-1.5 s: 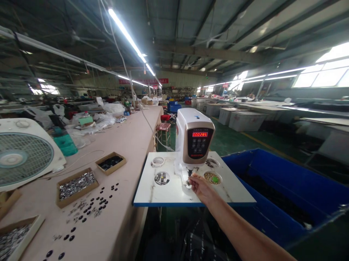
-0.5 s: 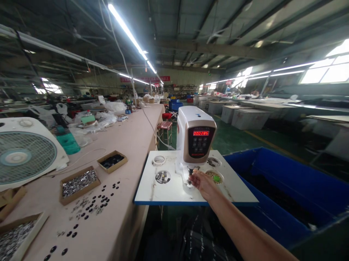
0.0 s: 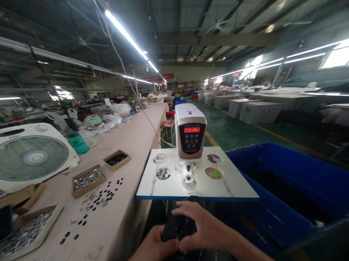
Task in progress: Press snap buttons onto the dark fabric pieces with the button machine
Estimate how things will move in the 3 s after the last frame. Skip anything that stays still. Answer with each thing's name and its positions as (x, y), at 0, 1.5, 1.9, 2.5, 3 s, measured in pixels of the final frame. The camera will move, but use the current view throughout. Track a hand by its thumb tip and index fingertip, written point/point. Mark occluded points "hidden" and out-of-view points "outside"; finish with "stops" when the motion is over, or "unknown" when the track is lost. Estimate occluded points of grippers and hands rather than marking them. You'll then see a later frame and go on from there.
dark printed fabric piece: (180, 231) (194, 211) stops
right hand: (184, 240)/(176, 210) (190, 173)/(194, 178) (190, 172)/(194, 178) (191, 172)/(192, 177) (192, 173)/(192, 174)

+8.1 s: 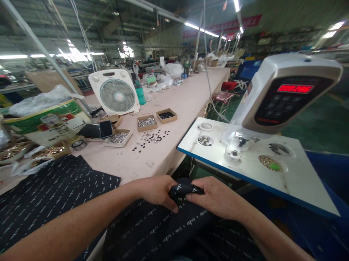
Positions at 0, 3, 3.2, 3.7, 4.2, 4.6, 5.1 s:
dark printed fabric piece: (172, 225) hidden (194, 213) (199, 239) (192, 245) (190, 247) (190, 249)
left hand: (177, 213)/(172, 204) (195, 213)/(194, 209) (190, 215)/(192, 209) (189, 231)/(199, 233) (186, 238)/(191, 242) (186, 237)/(189, 243) (183, 239)/(189, 244)
right hand: (189, 195)/(198, 202) (206, 162)/(209, 161) (195, 186)/(194, 182) (205, 228)/(201, 216) (200, 239)/(197, 222) (196, 239)/(192, 219) (196, 242)/(184, 222)

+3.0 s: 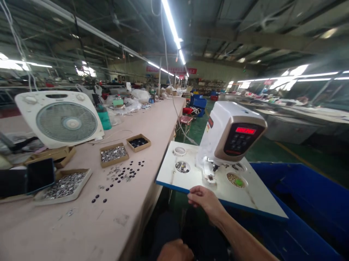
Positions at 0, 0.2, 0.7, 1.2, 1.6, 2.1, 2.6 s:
right hand: (188, 195)/(191, 192) (183, 235)/(181, 227) outside outside outside outside outside

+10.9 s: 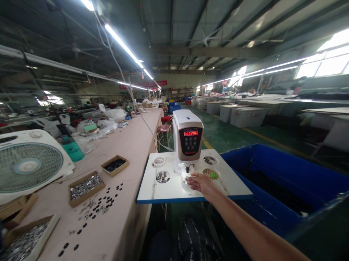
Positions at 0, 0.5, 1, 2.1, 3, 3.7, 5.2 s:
dark printed fabric piece: (194, 239) (191, 251) (197, 255) (191, 246) (188, 213) stops
right hand: (188, 178)/(188, 175) (197, 245)/(198, 241) (203, 234)/(186, 206) (194, 204)/(199, 215) (189, 175)/(191, 181) (189, 173)/(191, 177) (191, 174)/(190, 174)

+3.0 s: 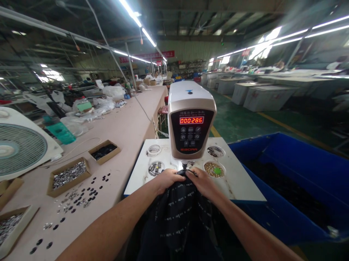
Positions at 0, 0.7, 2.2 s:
left hand: (187, 180)/(186, 179) (186, 174)/(184, 174) (179, 175)/(177, 173)
right hand: (187, 171)/(188, 177) (187, 167)/(189, 172) (189, 167)/(189, 166)

